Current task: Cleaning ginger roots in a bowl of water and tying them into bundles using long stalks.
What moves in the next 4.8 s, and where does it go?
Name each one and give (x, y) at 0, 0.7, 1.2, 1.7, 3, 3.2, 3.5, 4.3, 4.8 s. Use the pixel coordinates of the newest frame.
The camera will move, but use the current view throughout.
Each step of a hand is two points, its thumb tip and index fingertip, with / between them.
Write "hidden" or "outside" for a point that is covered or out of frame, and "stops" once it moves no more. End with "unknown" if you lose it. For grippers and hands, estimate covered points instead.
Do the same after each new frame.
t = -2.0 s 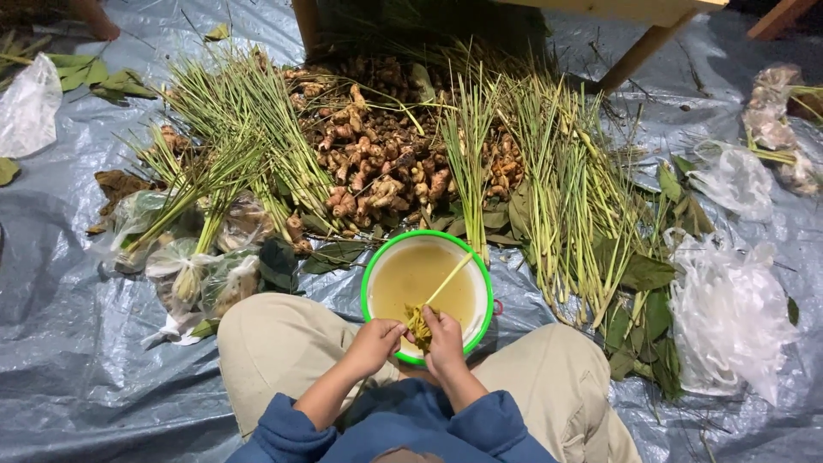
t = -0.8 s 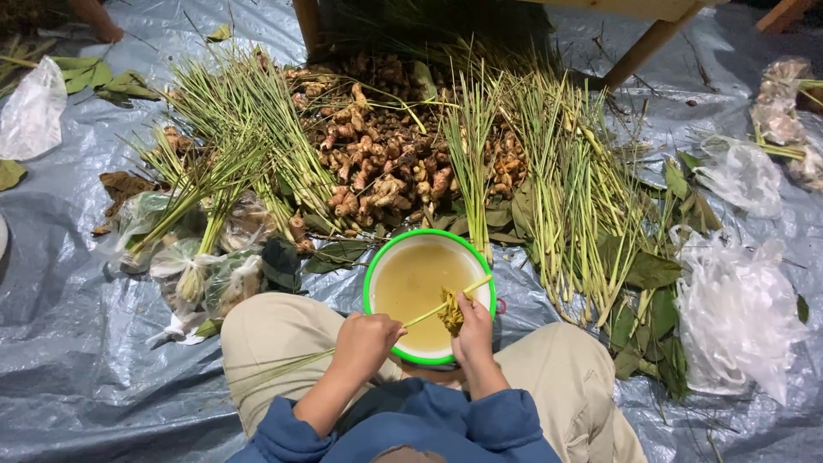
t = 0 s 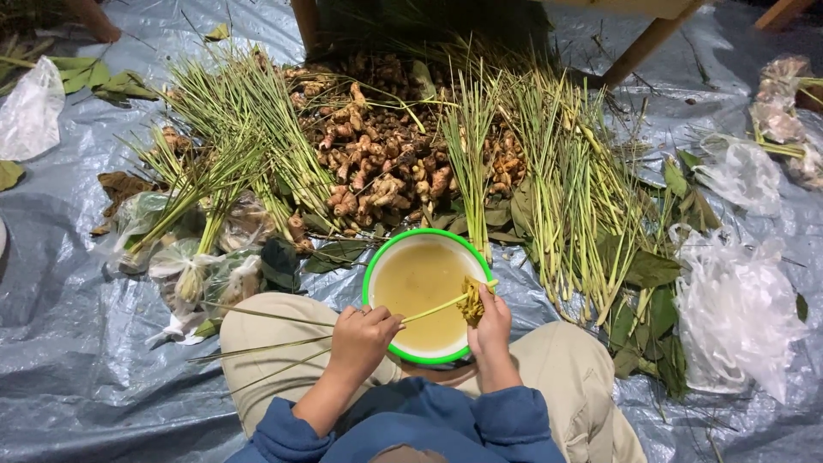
yellow cleaning cloth: (471, 304) (482, 300) (482, 299) (439, 316) (458, 308) (466, 305) (473, 302) (487, 300) (487, 299)
lemongrass stalk: (393, 324) (396, 327) (398, 335) (407, 335) (409, 347) (411, 347) (415, 348) stops
left hand: (400, 320)/(399, 321) (404, 323)/(400, 327) (398, 339)/(396, 338) (403, 330)/(412, 348) (410, 338)/(401, 359) (412, 340)/(404, 360) (413, 346)/(409, 364) (416, 349)/(410, 368) (416, 346)/(426, 357)
right hand: (487, 290)/(481, 290) (499, 287)/(491, 285) (507, 288)/(487, 289) (454, 300)/(444, 299) (467, 293)/(462, 289) (476, 291)/(470, 285) (486, 289)/(480, 287) (503, 287)/(495, 284) (509, 286)/(495, 287)

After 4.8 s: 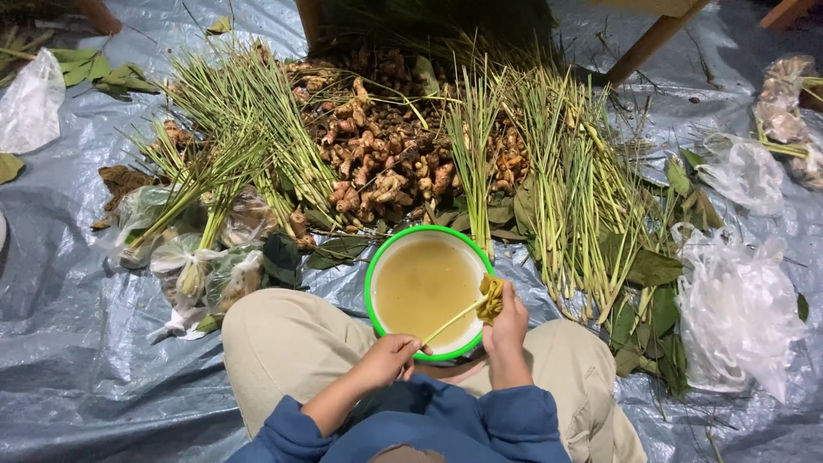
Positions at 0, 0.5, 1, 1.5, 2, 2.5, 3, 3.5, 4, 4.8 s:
yellow cleaning cloth: (489, 298) (440, 317) (413, 328) (437, 318) (457, 309) (473, 303) (481, 301) (480, 301) (443, 315) (419, 324)
lemongrass stalk: (419, 347) (414, 334) (406, 322) (410, 334) (409, 339) (411, 342) (412, 345) (413, 346) (415, 340) (410, 325)
left hand: (416, 344)/(426, 356) (413, 332)/(417, 352) (403, 320)/(405, 342) (407, 337)/(408, 355) (409, 341)/(404, 361) (409, 345)/(406, 362) (412, 346)/(408, 365) (413, 345)/(411, 367) (411, 340)/(413, 359) (407, 332)/(405, 350)
right hand: (511, 285)/(496, 286) (453, 299)/(442, 303) (415, 308)/(413, 318) (446, 297)/(441, 300) (468, 294)/(459, 289) (485, 290)/(478, 287) (495, 288)/(487, 287) (501, 289)/(486, 288) (457, 299)/(446, 299) (427, 305)/(423, 314)

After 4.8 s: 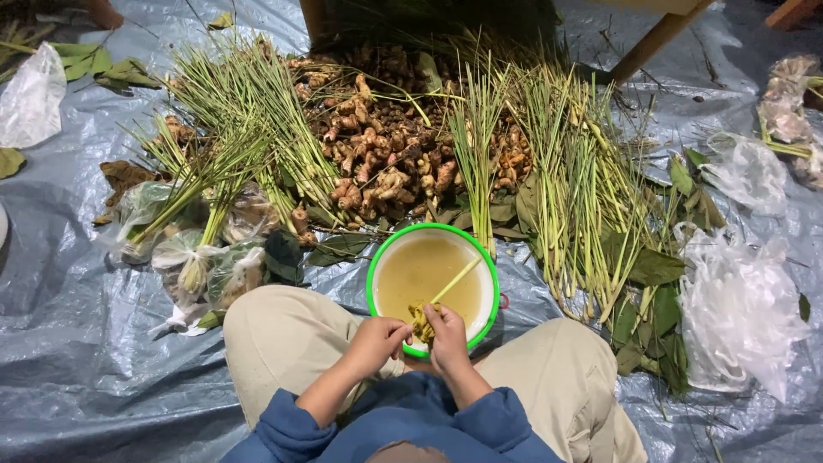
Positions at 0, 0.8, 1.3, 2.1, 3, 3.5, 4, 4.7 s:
yellow cleaning cloth: (420, 323) (460, 307) (474, 302) (488, 299) (424, 324) (419, 326) (446, 314) (481, 300)
lemongrass stalk: (411, 324) (410, 338) (411, 340) (413, 344) (415, 333) (412, 328) (413, 342) (422, 353)
left hand: (408, 330)/(407, 349) (410, 343)/(402, 348) (411, 347)/(403, 352) (415, 349)/(411, 357) (408, 330)/(411, 345) (408, 327)/(411, 350) (414, 335)/(416, 359) (424, 347)/(422, 372)
right hand: (428, 304)/(424, 312) (472, 293)/(464, 288) (488, 289)/(481, 286) (507, 287)/(494, 286) (432, 309)/(423, 312) (421, 315)/(417, 323) (454, 300)/(447, 297) (493, 288)/(486, 285)

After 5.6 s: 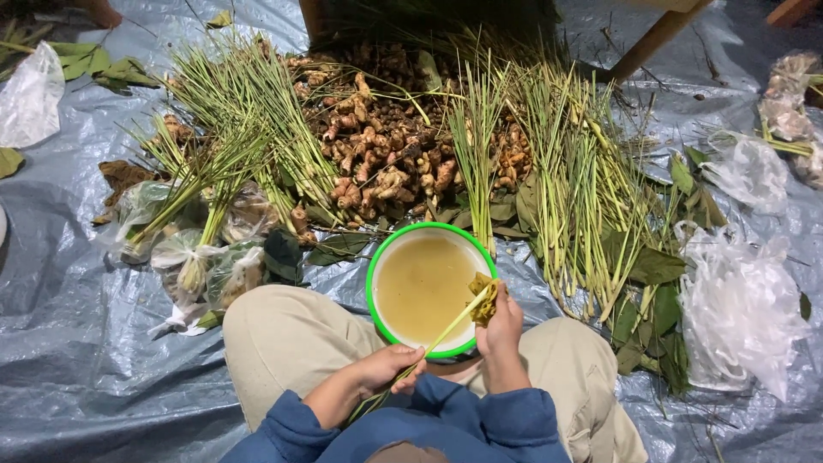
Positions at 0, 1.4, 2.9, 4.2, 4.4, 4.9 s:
yellow cleaning cloth: (482, 298) (418, 326) (473, 302) (480, 322) (471, 328) (471, 335)
lemongrass stalk: (422, 355) (408, 327) (423, 346) (487, 212) (484, 213) (454, 224)
left hand: (422, 349)/(417, 370) (406, 330)/(411, 343) (420, 352)/(418, 366) (466, 223)/(472, 228) (469, 233)/(472, 235) (444, 230)/(444, 231)
right hand: (506, 285)/(488, 286) (417, 309)/(416, 317) (485, 290)/(480, 287) (476, 313)/(483, 317) (466, 321)/(474, 324) (470, 320)/(477, 327)

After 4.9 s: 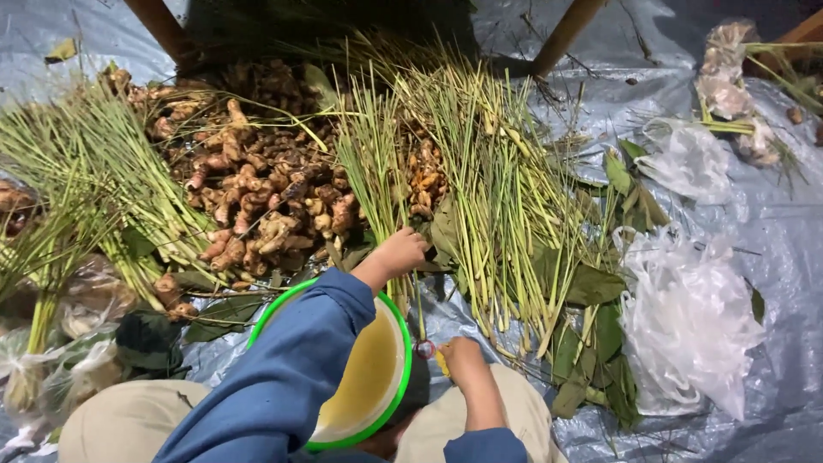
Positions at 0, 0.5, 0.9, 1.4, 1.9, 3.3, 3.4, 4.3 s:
yellow cleaning cloth: (442, 363) (414, 383) (385, 428) (370, 427) (371, 425) (389, 407) (392, 403) (412, 379)
lemongrass stalk: (411, 257) (397, 269) (440, 332) stops
lemongrass stalk: hidden hidden hidden (408, 211) (410, 215) (436, 222) (424, 215) (392, 250)
left hand: (413, 254)/(413, 255) (405, 261)/(406, 261) (426, 277)/(435, 273) (428, 272)/(433, 264) (426, 277)/(432, 273) (456, 269)/(458, 239) (445, 277)/(449, 244) (400, 343)/(406, 308)
right hand: (442, 347)/(449, 354) (410, 371)/(414, 379) (380, 429)/(377, 426) (375, 427)/(374, 429) (365, 428)/(370, 426) (384, 400)/(384, 407) (387, 395)/(393, 403) (422, 373)/(412, 385)

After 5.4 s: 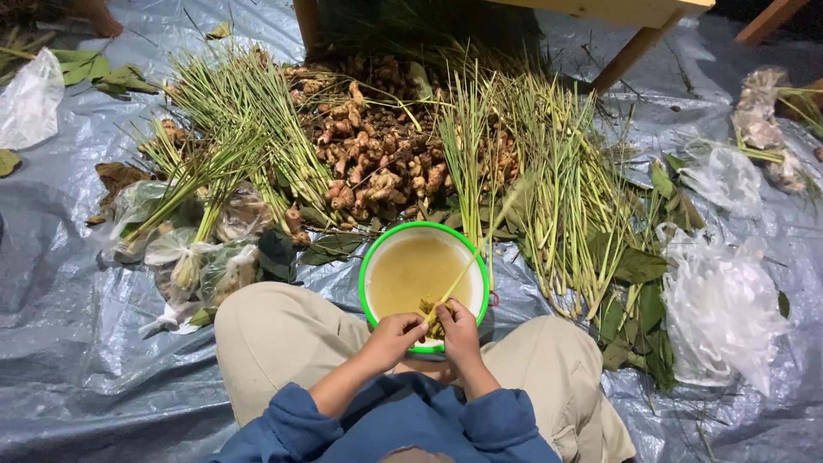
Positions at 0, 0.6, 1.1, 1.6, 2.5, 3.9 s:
yellow cleaning cloth: (432, 320) (424, 326) (426, 322) (441, 315) (421, 322) (449, 314)
lemongrass stalk: (476, 251) (464, 249) (466, 248) (473, 262) (466, 258) (481, 277)
left hand: (424, 328)/(424, 338) (415, 339)/(414, 346) (414, 336)/(416, 352) (418, 344)/(419, 359) (409, 326)/(411, 340) (410, 352)/(407, 357)
right hand: (439, 302)/(438, 315) (425, 311)/(424, 326) (434, 306)/(430, 313) (452, 302)/(443, 295) (428, 312)/(423, 318) (459, 300)/(450, 297)

